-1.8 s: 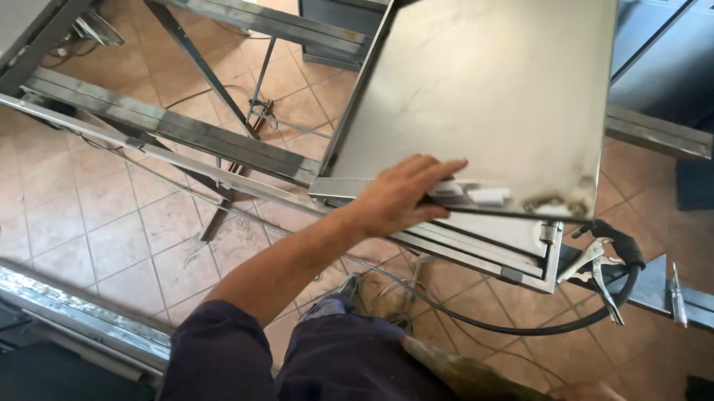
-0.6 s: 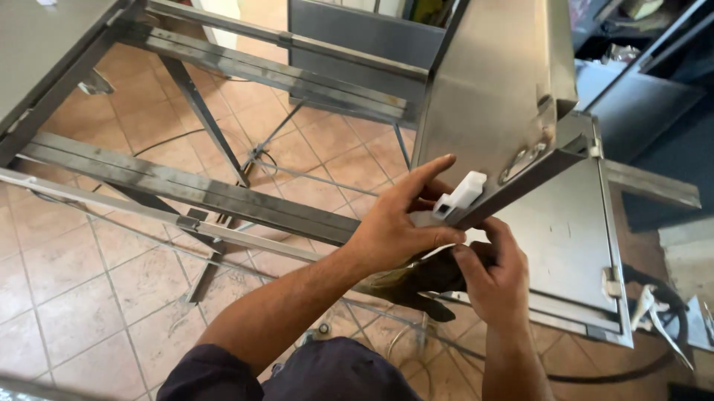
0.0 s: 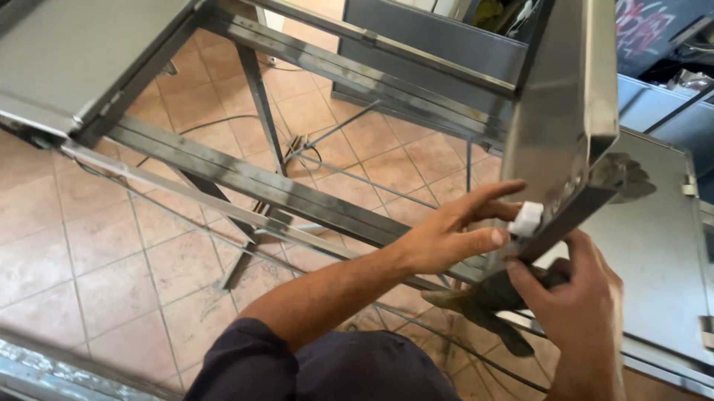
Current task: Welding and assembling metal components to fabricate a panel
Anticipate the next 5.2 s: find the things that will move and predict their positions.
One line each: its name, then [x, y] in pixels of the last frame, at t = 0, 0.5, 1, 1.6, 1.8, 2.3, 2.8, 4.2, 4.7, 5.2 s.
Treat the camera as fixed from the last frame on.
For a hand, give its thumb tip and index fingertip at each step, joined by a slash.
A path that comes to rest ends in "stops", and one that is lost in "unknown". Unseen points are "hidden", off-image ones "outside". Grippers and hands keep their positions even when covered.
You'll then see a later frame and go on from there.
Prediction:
steel door panel with white latch: [552, 128] [476, 151] [426, 157] [427, 165] [424, 169] [409, 176] stops
work glove with dark fingers: [496, 301] [371, 277] [318, 272] [325, 279] [321, 279] [368, 337] outside outside outside outside
left hand: [501, 235]/[522, 184] [386, 197]/[429, 196] [310, 286]/[328, 281] [286, 282]/[300, 281] [284, 285]/[299, 284] [331, 311]/[344, 316] outside outside outside outside
right hand: [515, 262]/[543, 233] [420, 246]/[435, 227] [329, 235]/[345, 227] [322, 247]/[341, 236] [322, 251]/[340, 237] [427, 346]/[428, 345] outside outside outside outside/[684, 392]

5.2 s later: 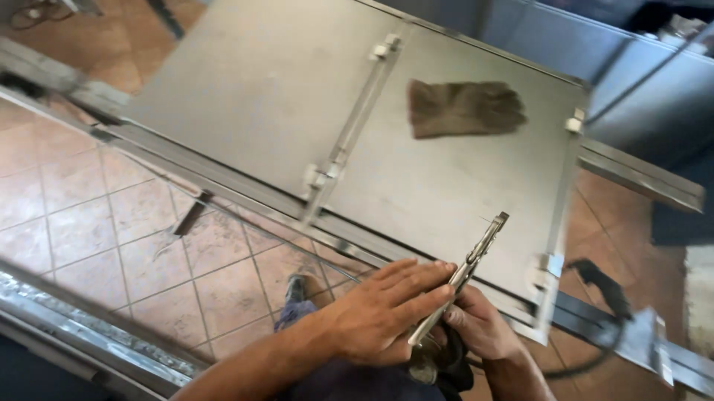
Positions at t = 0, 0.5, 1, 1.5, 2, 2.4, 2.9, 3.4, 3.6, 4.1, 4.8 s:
work glove with dark fingers: [441, 362] [285, 248] [233, 97] stops
brown work glove with red trim: [465, 109] [465, 109] [465, 109] [468, 104] [266, 115] [254, 107] stops
silver locking pliers: [463, 276] [177, 131] [230, 114] [254, 118] hidden hidden hidden hidden hidden hidden hidden
black welding torch with hose: [602, 284] [602, 284] [602, 284] [602, 284] [602, 284] [602, 284] [602, 284] [617, 292] [619, 293] [699, 365] [135, 245]
silver marking pen: [662, 351] [662, 351] [662, 351] [662, 351] [662, 351] [662, 351] [662, 351] [653, 352] outside [612, 364] [374, 349]
triangular metal plate: [638, 340] [638, 340] [638, 340] [638, 340] [638, 340] [638, 340] [638, 340] [638, 340] [638, 340] [640, 345] [365, 294]
left hand: [415, 339]/[450, 292] [180, 150]/[195, 149] [217, 133]/[215, 96] [252, 139]/[245, 109] [228, 126]/[229, 118] [228, 122]/[247, 122] outside [648, 330]/[623, 292] [642, 323]/[630, 290] outside/[614, 380] [60, 367]/[71, 322]
right hand: [447, 311]/[429, 305] [275, 172]/[271, 166] [295, 148]/[308, 146] [420, 125]/[431, 117] [237, 168]/[243, 148] [355, 265]/[361, 259] [647, 385]/[650, 385] [655, 382]/[661, 372] outside/[688, 399] [610, 357]/[614, 349] [358, 322]/[368, 309]

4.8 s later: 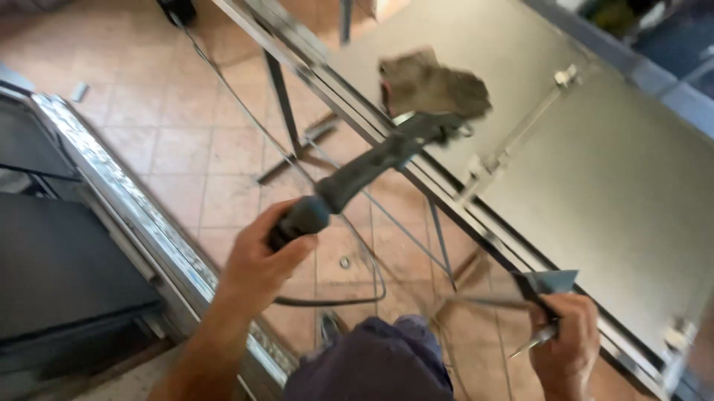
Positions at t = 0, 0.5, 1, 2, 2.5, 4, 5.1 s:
plain hinged steel door panel: [608, 212] [608, 212] [608, 212] [608, 212] [608, 212] outside outside
black welding torch with hose: [368, 169] outside [334, 9] [326, 31] stops
silver marking pen: [538, 338] [368, 170] [316, 86] [375, 86] stops
triangular metal plate: [544, 285] [374, 119] [351, 60] [356, 74] stops
left hand: [316, 242]/[314, 211] [220, 39]/[217, 26] [312, 4]/[311, 3] [364, 83]/[375, 73] [471, 231]/[482, 224] outside outside
right hand: [533, 307]/[544, 300] [357, 136]/[366, 131] [328, 58]/[336, 67] [426, 181]/[441, 195] [456, 216]/[484, 210] outside outside

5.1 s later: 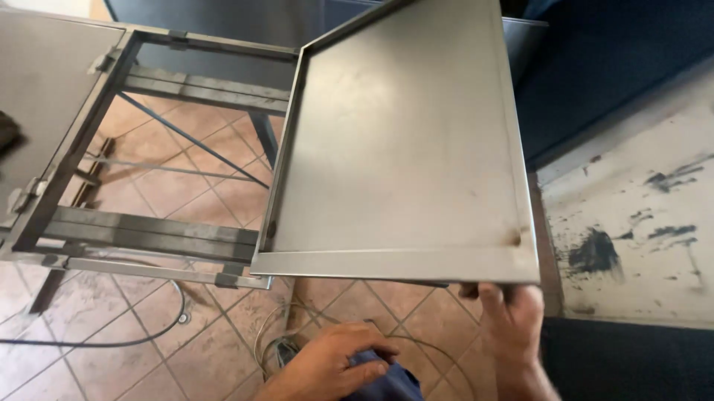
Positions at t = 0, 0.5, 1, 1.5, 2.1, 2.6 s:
plain hinged steel door panel: [402, 150] [386, 179] [376, 168] [376, 168] hidden hidden
left hand: [389, 367]/[396, 356] [445, 358]/[449, 348] [411, 370]/[415, 354] outside outside outside
right hand: [489, 276]/[472, 291] [467, 295]/[452, 303] [421, 326]/[424, 339] [196, 372]/[207, 380] outside outside

